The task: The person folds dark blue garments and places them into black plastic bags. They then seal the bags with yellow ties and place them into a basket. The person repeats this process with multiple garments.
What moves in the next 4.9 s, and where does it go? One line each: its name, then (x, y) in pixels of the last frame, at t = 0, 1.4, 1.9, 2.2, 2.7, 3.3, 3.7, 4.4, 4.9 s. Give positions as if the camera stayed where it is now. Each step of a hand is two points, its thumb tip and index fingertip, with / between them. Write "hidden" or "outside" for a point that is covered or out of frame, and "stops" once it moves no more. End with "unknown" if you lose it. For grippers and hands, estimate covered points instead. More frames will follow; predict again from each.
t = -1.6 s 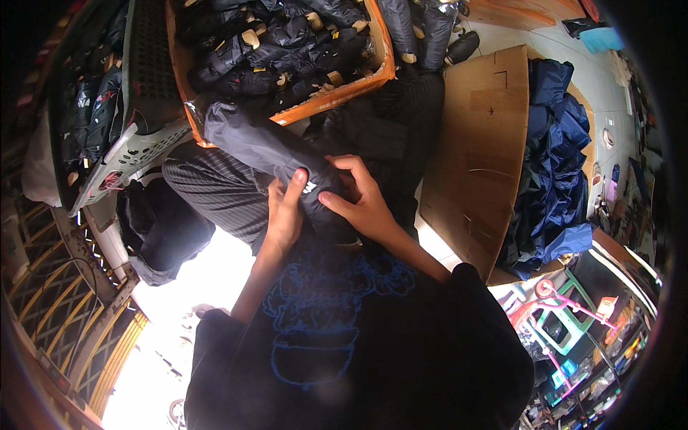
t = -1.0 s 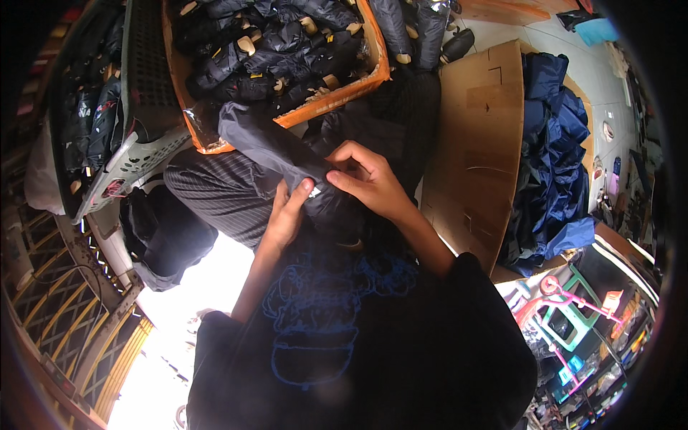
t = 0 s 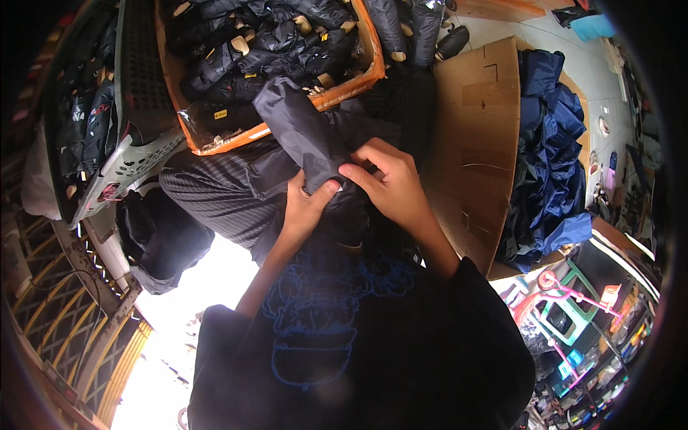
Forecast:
folded umbrella in dark sleeve: (306, 140) (321, 136) (320, 140) (343, 135) (353, 136) (329, 139) (326, 140) (322, 145) (274, 151)
left hand: (334, 181)/(332, 164) (341, 191)/(344, 177) (344, 198)/(346, 183) (348, 197)/(342, 178) (345, 191)/(334, 161) (355, 177)/(355, 158) (343, 172)/(347, 160) (344, 184)/(346, 170) (304, 191)/(335, 153)
right hand: (343, 170)/(355, 165) (349, 197)/(361, 168) (359, 195)/(365, 172) (356, 180)/(360, 166) (357, 188)/(360, 164) (349, 192)/(345, 172) (345, 194)/(341, 182) (336, 205)/(335, 191) (317, 210)/(313, 184)

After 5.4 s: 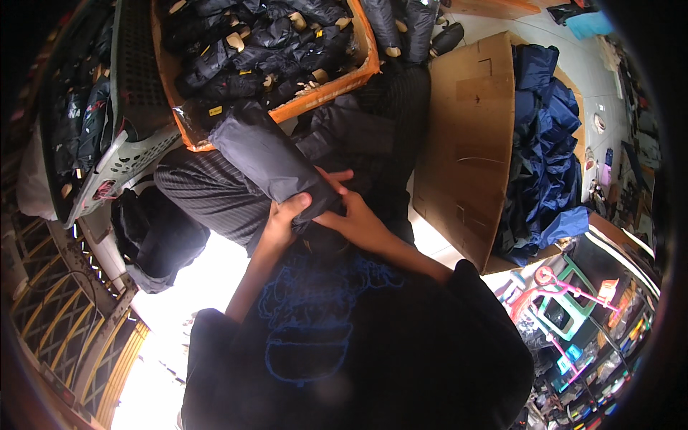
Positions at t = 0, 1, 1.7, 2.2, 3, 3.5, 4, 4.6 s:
folded umbrella in dark sleeve: (275, 163) (280, 157) (293, 155) (291, 165) (273, 126) (271, 119) (254, 106) (262, 111)
left hand: (304, 198)/(329, 175) (286, 180)/(303, 150) (334, 195)/(326, 168) (329, 200)/(326, 178) (301, 139)/(309, 130) (293, 142)/(307, 133) (301, 119)/(299, 101) (319, 140)/(311, 116)
right hand: (316, 216)/(310, 192) (324, 198)/(311, 182) (321, 204)/(320, 176) (318, 229)/(325, 181) (302, 193)/(319, 157) (306, 180)/(317, 145) (302, 179)/(315, 123) (307, 176)/(321, 127)

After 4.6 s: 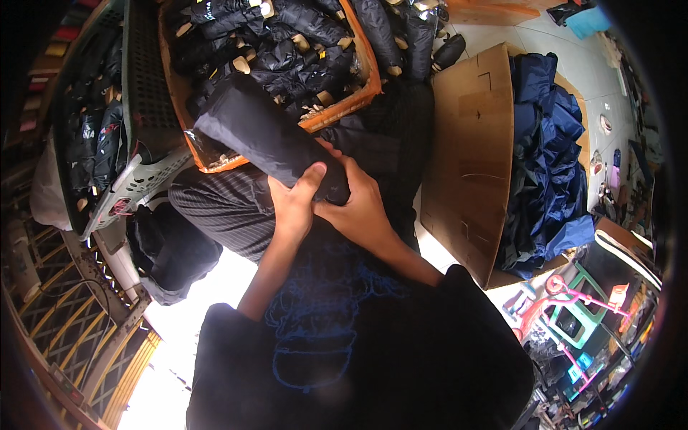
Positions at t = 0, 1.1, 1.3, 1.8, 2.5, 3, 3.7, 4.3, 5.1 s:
folded umbrella in dark sleeve: (269, 138) (230, 151) (221, 152) (241, 167) (391, 98) outside (389, 6) stops
dark fabric umbrella sleeve: hidden hidden hidden hidden hidden hidden (353, 149) (299, 147) (304, 206)
left hand: (323, 165)/(315, 141) (241, 194)/(262, 117) (270, 172)/(244, 119) (293, 192)/(284, 154) (349, 159)/(344, 125) (314, 172)/(316, 159) (317, 175)/(316, 169) (285, 137)/(297, 132) (289, 165)/(285, 171)
right hand: (313, 197)/(326, 150) (318, 162)/(305, 163) (302, 183)/(300, 173) (297, 219)/(285, 175) (376, 133)/(392, 101) (395, 40)/(413, 21) (391, 148)/(395, 146) (312, 214)/(314, 208) (307, 157)/(315, 160)

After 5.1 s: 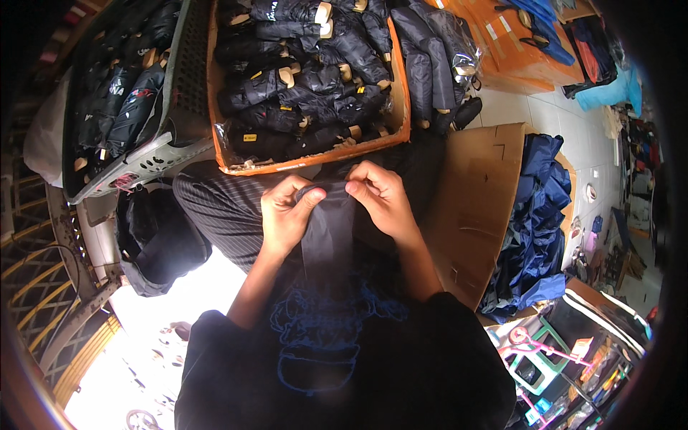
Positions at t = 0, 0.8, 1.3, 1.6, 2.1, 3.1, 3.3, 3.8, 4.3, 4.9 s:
dark fabric umbrella sleeve: (328, 231) (259, 158) (265, 158) (276, 161) (272, 151) (271, 160) (273, 156) (283, 153) (282, 150) (302, 171)
black folded umbrella with yellow tag: (323, 78) (334, 80) (380, 133) (356, 191) (334, 200) (342, 187) (338, 189) (331, 187) (331, 197) (326, 241)
left hand: (323, 190)/(316, 194) (267, 168)/(257, 151) (276, 194)/(272, 166) (281, 184)/(281, 166) (289, 179)/(287, 170) (321, 183)/(321, 178) (308, 182)/(309, 176) (295, 178)/(285, 169) (300, 189)/(299, 165) (310, 218)/(318, 203)
right hand: (343, 187)/(349, 191) (325, 104)/(320, 75) (405, 105)/(367, 112) (376, 178)/(341, 168) (323, 204)/(329, 177) (322, 195)/(338, 161) (322, 200)/(334, 164) (322, 201)/(335, 166) (314, 207)/(331, 174) (330, 207)/(331, 202)

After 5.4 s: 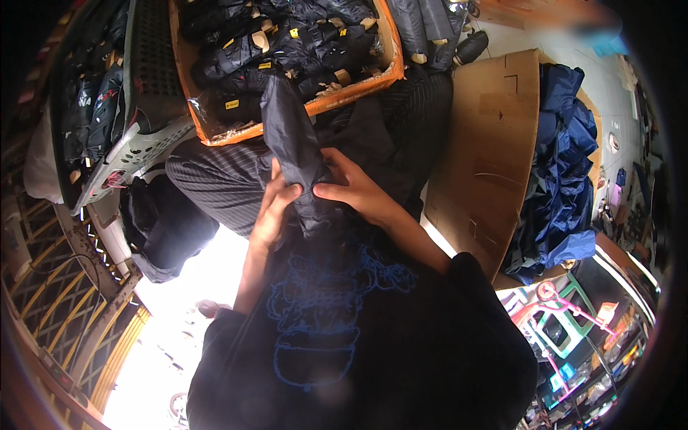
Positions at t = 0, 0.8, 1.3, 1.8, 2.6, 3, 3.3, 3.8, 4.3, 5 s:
dark fabric umbrella sleeve: (290, 131) (276, 142) (282, 149) (267, 154) (296, 134) (310, 129) (321, 129) (310, 134) (303, 140) (283, 146)
black folded umbrella with yellow tag: (319, 206) (316, 216) (319, 207) (322, 210) (338, 213) (344, 213) (345, 217) (342, 217) (341, 223) (331, 214)
left hand: (290, 185)/(308, 165) (293, 189)/(302, 175) (281, 186)/(289, 159) (297, 169)/(290, 172) (321, 203)/(321, 194) (320, 195)/(321, 192) (324, 191)/(322, 187) (320, 193)/(318, 190) (320, 202)/(318, 201) (318, 183)/(315, 160)
right hand: (312, 191)/(309, 158) (318, 207)/(319, 166) (313, 208)/(318, 172) (329, 195)/(327, 179) (343, 177)/(338, 176) (343, 177)/(342, 171) (334, 194)/(349, 169) (328, 202)/(343, 174) (338, 202)/(341, 179) (321, 208)/(327, 176)

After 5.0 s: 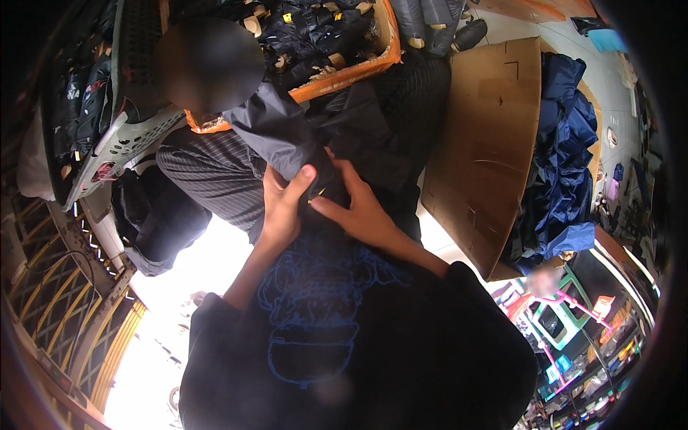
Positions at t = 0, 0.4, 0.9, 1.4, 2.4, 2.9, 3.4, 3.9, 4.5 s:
dark fabric umbrella sleeve: (275, 131) (271, 140) (272, 145) (300, 131) (290, 134) (287, 133) (295, 132) (266, 134) (273, 120)
black folded umbrella with yellow tag: (326, 201) (326, 210) (325, 211) (334, 212) (331, 211) (332, 211) (332, 216) (320, 204) (328, 192)
left hand: (311, 168)/(308, 145) (322, 182)/(317, 162) (310, 188)/(325, 172) (311, 195)/(308, 189) (311, 189)/(311, 188) (313, 197)/(315, 184) (318, 191)/(320, 191) (302, 171)/(312, 150) (315, 168)/(320, 151)
right hand: (314, 195)/(321, 162) (322, 200)/(321, 165) (324, 201)/(317, 182) (329, 197)/(330, 182) (321, 202)/(339, 187) (321, 198)/(339, 186) (324, 197)/(337, 173) (322, 203)/(320, 181) (321, 185)/(321, 154)

